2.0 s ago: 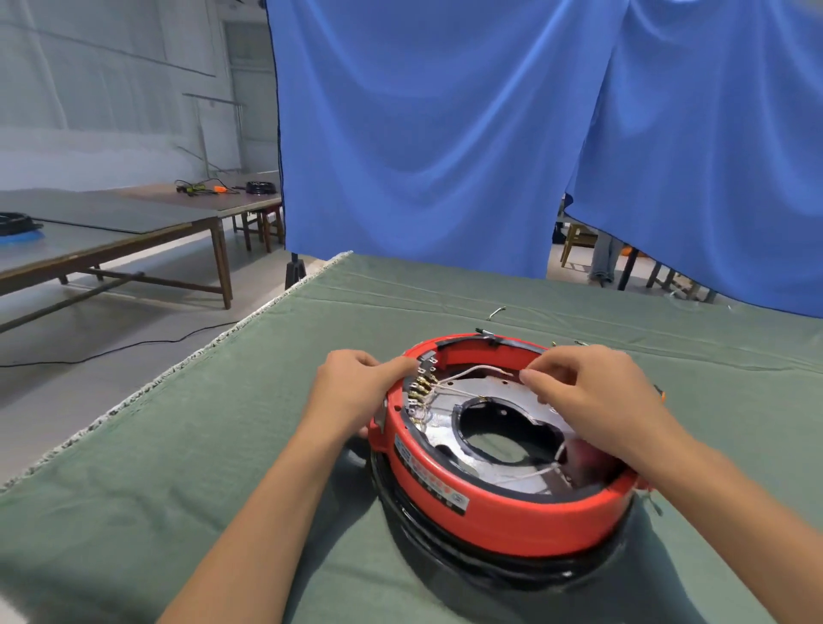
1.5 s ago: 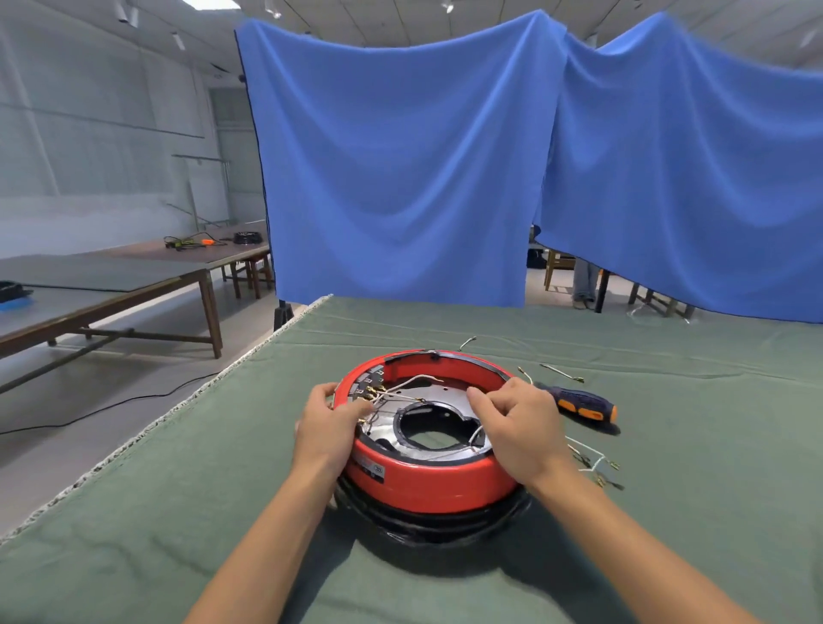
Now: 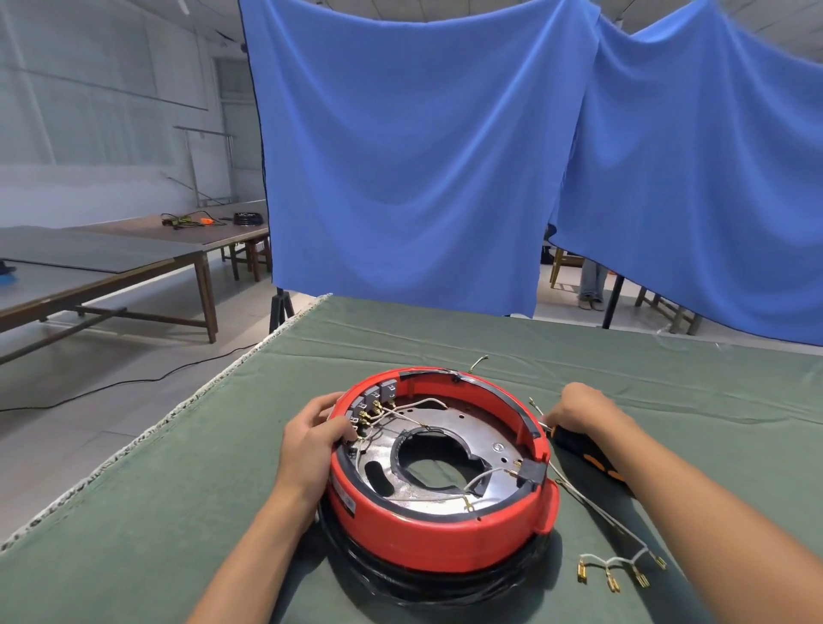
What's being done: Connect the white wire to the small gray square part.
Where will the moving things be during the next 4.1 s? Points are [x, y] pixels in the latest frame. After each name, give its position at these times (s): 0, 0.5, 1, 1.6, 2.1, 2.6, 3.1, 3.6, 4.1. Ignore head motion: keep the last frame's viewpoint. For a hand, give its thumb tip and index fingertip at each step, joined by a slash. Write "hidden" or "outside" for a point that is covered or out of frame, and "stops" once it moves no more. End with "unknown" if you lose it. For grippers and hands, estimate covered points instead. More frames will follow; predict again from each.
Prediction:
red and black round cooker base: [441, 479] [441, 483] [454, 493] [455, 506] stops
curved white wire with brass terminals: [539, 412] [539, 375] [496, 354] [404, 398] [403, 409] [399, 411] [401, 413] [410, 442] [411, 451]
left hand: [357, 432]/[362, 400] [356, 441]/[365, 400] [370, 442]/[377, 406] [374, 430]/[402, 417] [412, 419]/[407, 415] [397, 410]/[401, 405] [395, 412]/[402, 398] [416, 409]/[419, 406] [406, 389]/[415, 395]
right hand: [549, 425]/[561, 428] [547, 381]/[550, 389] [499, 359]/[491, 349] [428, 404]/[417, 398] [421, 412]/[417, 408] [414, 422]/[418, 418] [412, 433]/[418, 427] [424, 421]/[414, 419] [440, 415]/[427, 416]

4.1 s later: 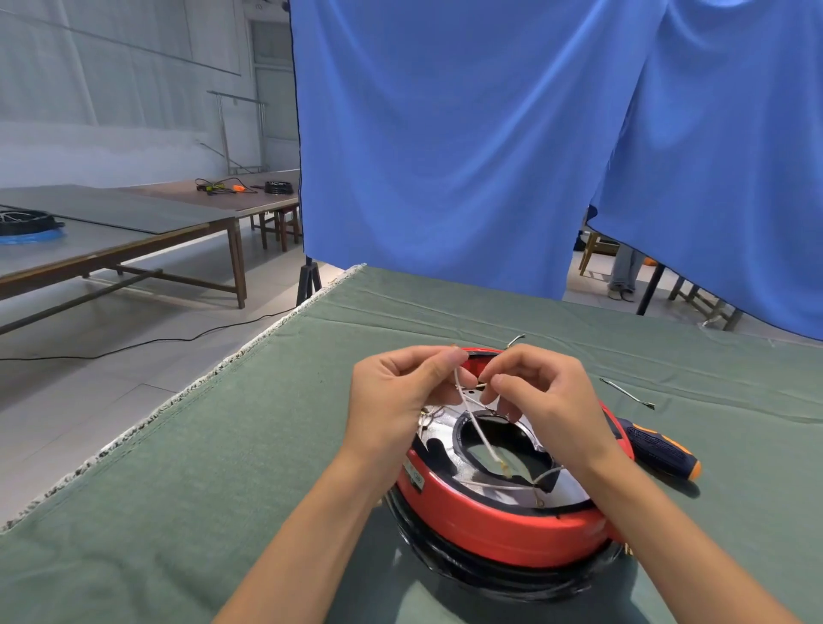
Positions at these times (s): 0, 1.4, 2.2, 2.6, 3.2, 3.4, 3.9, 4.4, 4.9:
curved white wire with brass terminals: [471, 414] [480, 460] [462, 417] [458, 412] [420, 368] [409, 382] [511, 457] [520, 462] [518, 461]
left hand: [466, 354]/[473, 361] [539, 427]/[550, 436] [503, 405]/[512, 409] [483, 371]/[499, 395] [530, 428]/[539, 427] [532, 432]/[533, 438] [530, 470]/[541, 472] [538, 470]/[549, 472] [537, 469]/[552, 477]
right hand: [493, 384]/[481, 383] [532, 405]/[516, 394] [514, 411]/[514, 396] [518, 421]/[521, 414] [523, 432]/[532, 430] [528, 434]/[531, 433] [548, 413]/[533, 410] stops

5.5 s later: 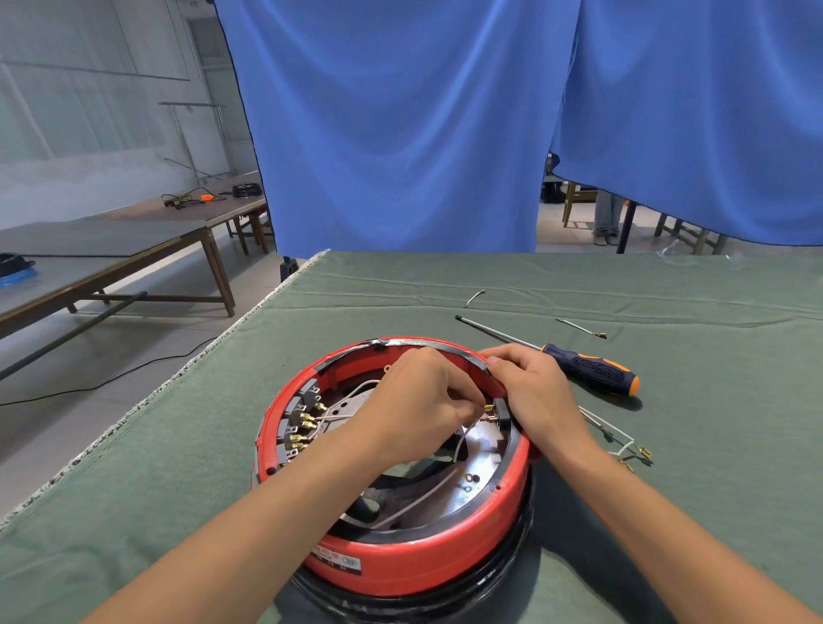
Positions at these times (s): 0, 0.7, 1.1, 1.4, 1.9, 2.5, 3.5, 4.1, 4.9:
curved white wire with brass terminals: [485, 408] [483, 410] [483, 409] [461, 378] stops
short bent white wire with brass terminals: [475, 296] [475, 296] [475, 296] [475, 296] [475, 296] [469, 311] [434, 311] [430, 315] [421, 334]
left hand: [467, 408]/[479, 419] [464, 404]/[477, 419] [464, 404]/[482, 419] [441, 380]/[472, 370] [436, 333]/[454, 306] [403, 333]/[430, 312] [444, 313]/[434, 305] [403, 321]/[415, 323] [435, 339]/[445, 324]
right hand: [490, 358]/[470, 359] [489, 356]/[471, 358] [489, 357]/[470, 359] [487, 361]/[474, 361] [488, 312]/[481, 320] [475, 295]/[468, 299] [441, 313]/[443, 314] [469, 327]/[454, 311] [435, 323]/[433, 337]

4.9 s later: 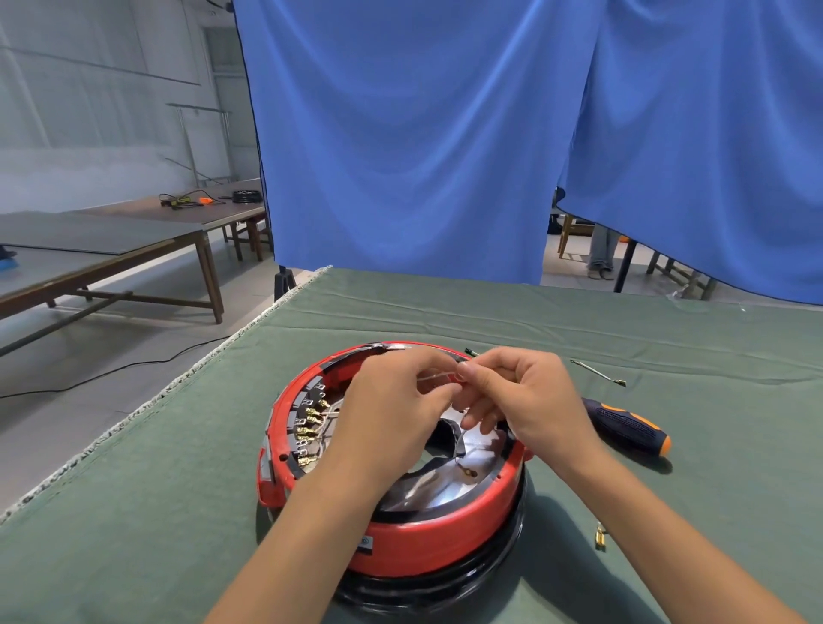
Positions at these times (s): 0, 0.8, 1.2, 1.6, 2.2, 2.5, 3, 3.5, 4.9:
short bent white wire with brass terminals: [441, 376] [452, 399] [485, 422] [486, 412] [489, 413] [490, 414] [492, 415] stops
left hand: [458, 384]/[469, 367] [451, 397]/[461, 404] [468, 424]/[483, 427] [473, 416]/[475, 425] [478, 411]/[481, 425] [480, 410]/[482, 424] [485, 410]/[487, 424] [483, 412]/[489, 424] [470, 412]/[480, 424]
right hand: [457, 365]/[456, 381] [523, 346]/[503, 353] [494, 377]/[497, 371] [492, 377]/[492, 378] stops

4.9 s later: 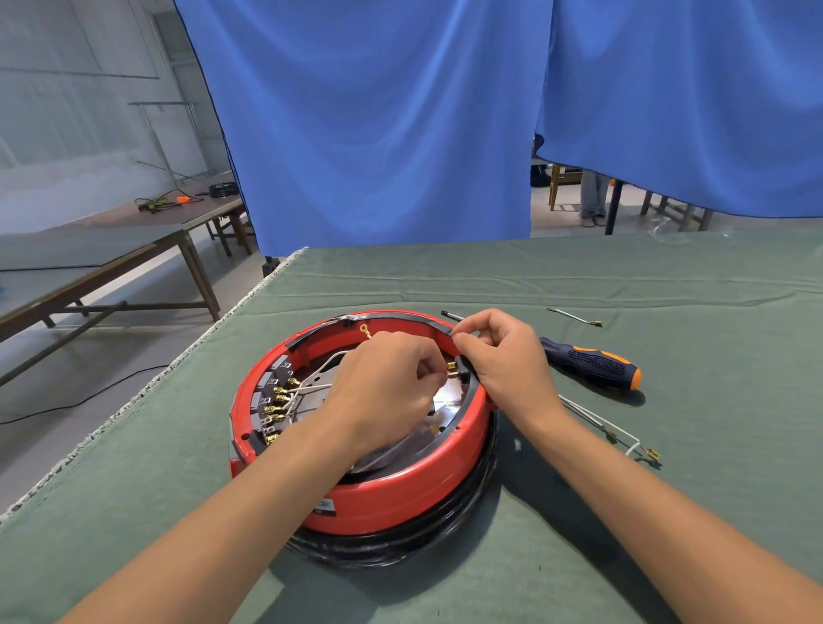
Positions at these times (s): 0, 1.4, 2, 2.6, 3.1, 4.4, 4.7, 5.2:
short bent white wire with brass terminals: [449, 369] [452, 344] [450, 345] [409, 360] stops
short straight white wire with brass terminals: [575, 316] [559, 310] [555, 332] [441, 271] [393, 294] [413, 272] [408, 279] [440, 333]
left hand: [436, 370]/[446, 381] [452, 345]/[450, 352] [450, 356]/[453, 353] [432, 320]/[451, 331] [392, 282]/[404, 317] [416, 311]/[420, 322] [404, 314]/[411, 330] [410, 335]/[414, 352]
right hand: [458, 335]/[454, 335] [565, 312]/[569, 308] [574, 331]/[578, 337] [458, 297]/[470, 288] [443, 313]/[433, 309] [419, 307]/[416, 329] [424, 304]/[421, 302] [422, 342]/[420, 339]

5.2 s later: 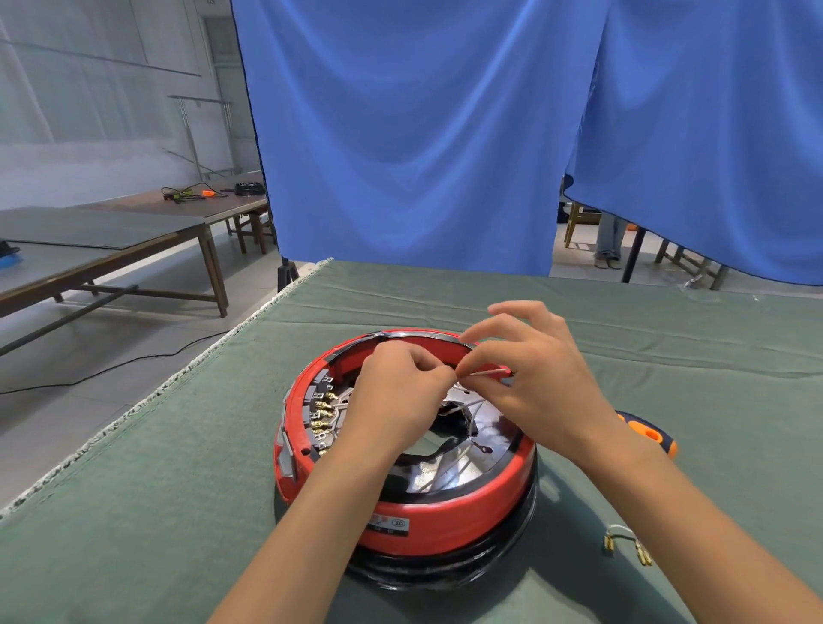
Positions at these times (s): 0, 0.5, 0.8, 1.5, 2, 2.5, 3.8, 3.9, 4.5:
red and black round cooker base: [406, 457] [406, 457] [406, 457] [475, 514] stops
short straight white wire with brass terminals: [482, 373] [444, 380] [443, 383] [390, 448] [386, 456] [383, 458] [385, 457] [384, 458] [378, 460]
left hand: [448, 371]/[451, 388] [342, 321]/[360, 328] [297, 354]/[302, 342] [384, 397]/[394, 390] stops
right hand: [461, 380]/[460, 376] [445, 382]/[442, 385] [442, 385]/[439, 386] [387, 445]/[390, 444] [385, 451]/[387, 455] [381, 452]/[382, 454] [386, 452]/[383, 453] [386, 452]/[384, 454] [381, 452]/[377, 458]

